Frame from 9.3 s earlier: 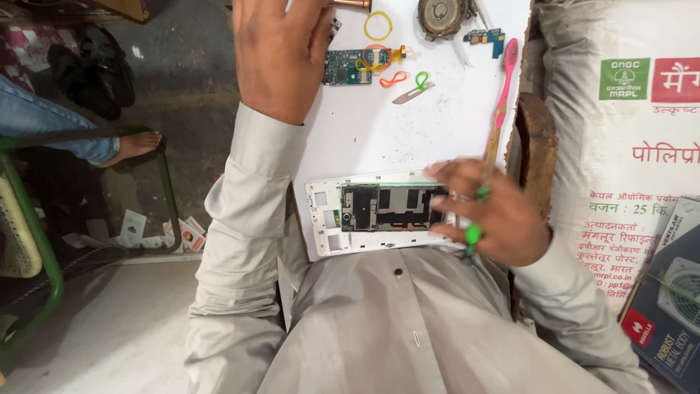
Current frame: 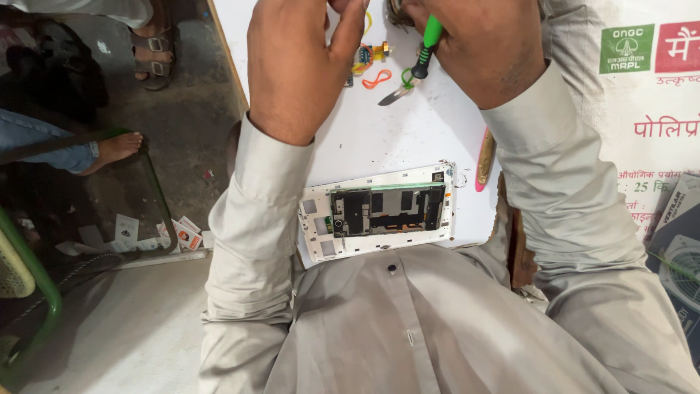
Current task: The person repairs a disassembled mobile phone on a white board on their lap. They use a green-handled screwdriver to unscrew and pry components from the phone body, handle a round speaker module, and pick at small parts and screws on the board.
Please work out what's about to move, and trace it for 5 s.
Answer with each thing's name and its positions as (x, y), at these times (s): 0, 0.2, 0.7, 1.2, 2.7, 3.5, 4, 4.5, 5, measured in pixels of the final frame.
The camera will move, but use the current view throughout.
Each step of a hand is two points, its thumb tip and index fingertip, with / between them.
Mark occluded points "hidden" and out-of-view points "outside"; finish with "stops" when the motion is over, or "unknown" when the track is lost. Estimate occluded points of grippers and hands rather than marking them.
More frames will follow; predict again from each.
green-handled screwdriver: (431, 33) (424, 35) (415, 50) (416, 20) outside (469, 5) outside outside outside
round metal speaker: (398, 11) (396, 13) hidden hidden outside outside (400, 9) (394, 12) (338, 50)
left hand: outside/(342, 5) (351, 19)/(341, 4) (341, 50)/(328, 42) (338, 63)/(323, 46) (392, 44)/outside (393, 30)/outside (390, 36)/outside (382, 39)/outside (319, 74)/(317, 23)
right hand: (425, 9)/(421, 1) (439, 17)/(416, 11) (428, 13)/(427, 17) (414, 2)/(415, 2) outside (417, 40)/outside outside outside outside

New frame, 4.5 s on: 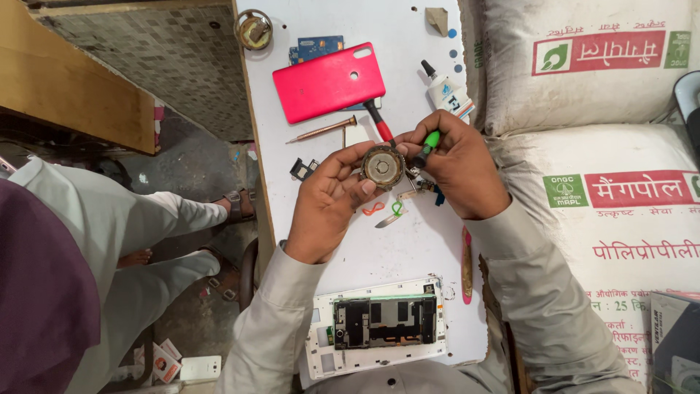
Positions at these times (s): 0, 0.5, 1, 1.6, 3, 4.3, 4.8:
green-handled screwdriver: (431, 141) (434, 113) (436, 200) (424, 140) (472, 243) (463, 264) (466, 267)
round metal speaker: (382, 166) (341, 190) (350, 204) (359, 215) (420, 226) (417, 261) (419, 265)
red and black screwdriver: (383, 128) (413, 91) (398, 102) stops
left hand: (374, 183)/(373, 147) (326, 207)/(326, 172) (333, 220)/(343, 184) (340, 233)/(350, 196) (383, 275)/(381, 227) (418, 292)/(401, 261) (402, 290)/(403, 272)
right hand: (404, 146)/(415, 141) (412, 117)/(430, 105) (398, 209)/(402, 189) (421, 134)/(414, 119) (445, 244)/(441, 212) (447, 265)/(427, 246) (446, 272)/(431, 250)

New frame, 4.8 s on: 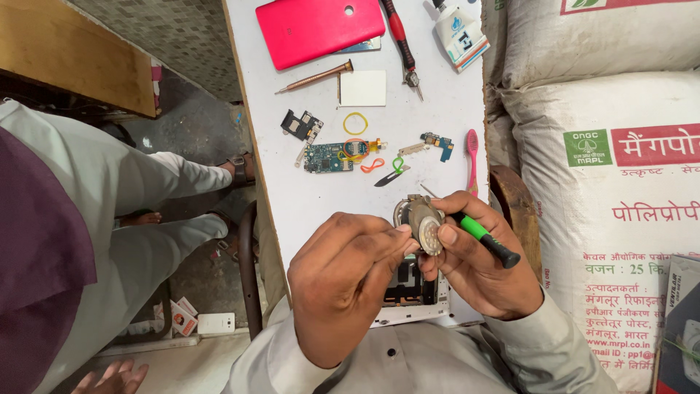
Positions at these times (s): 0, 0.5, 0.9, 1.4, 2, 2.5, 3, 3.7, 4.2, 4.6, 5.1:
green-handled screwdriver: (471, 227) (473, 226) (477, 227) (471, 224) (458, 203) (496, 213) (499, 221) (502, 226) (494, 226) (488, 229) (478, 244)
round metal speaker: (421, 224) (421, 222) (426, 224) (422, 215) (414, 192) (445, 195) (447, 205) (448, 209) (440, 209) (438, 224) (426, 245)
left hand: (401, 249)/(402, 231) (415, 250)/(400, 223) (407, 247)/(407, 225) (404, 233)/(397, 222) (400, 200)/(391, 193) (343, 221)/(337, 216) (333, 220)/(326, 213) (322, 214)/(324, 196) (319, 206)/(325, 190) (366, 232)/(349, 198) (413, 265)/(406, 220)
right hand: (450, 232)/(435, 210) (450, 228)/(436, 208) (455, 230)/(442, 208) (449, 226)/(439, 205) (434, 196)/(422, 184) (466, 207)/(464, 187) (468, 217)/(467, 195) (468, 223)/(471, 201) (460, 222)/(462, 197) (467, 231)/(458, 207) (451, 253)/(440, 222)

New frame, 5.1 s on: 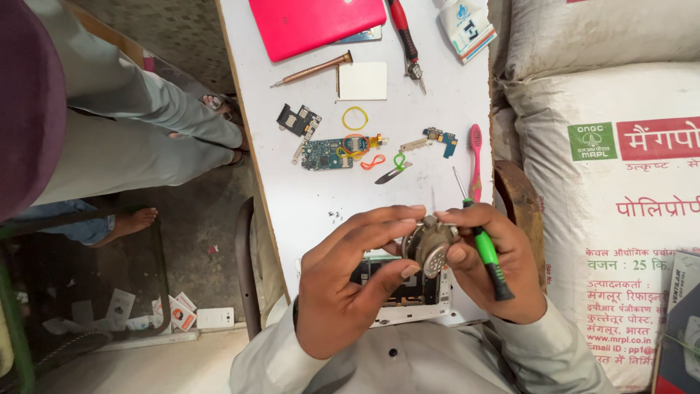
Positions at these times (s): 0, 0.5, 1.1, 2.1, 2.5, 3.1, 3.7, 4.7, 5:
green-handled screwdriver: (483, 243) (484, 260) (477, 242) stops
round metal speaker: (430, 245) (419, 244) (420, 220) stops
left hand: (417, 267)/(409, 221) (394, 253)/(389, 243) (328, 224)/(326, 214) (327, 228)/(325, 218) (320, 232)/(322, 219) (325, 233)/(327, 219) (325, 233)/(329, 219) (329, 229)/(325, 220) (327, 227)/(322, 220)
right hand: (456, 253)/(444, 221) (441, 260)/(447, 229) (438, 236)/(442, 205) stops

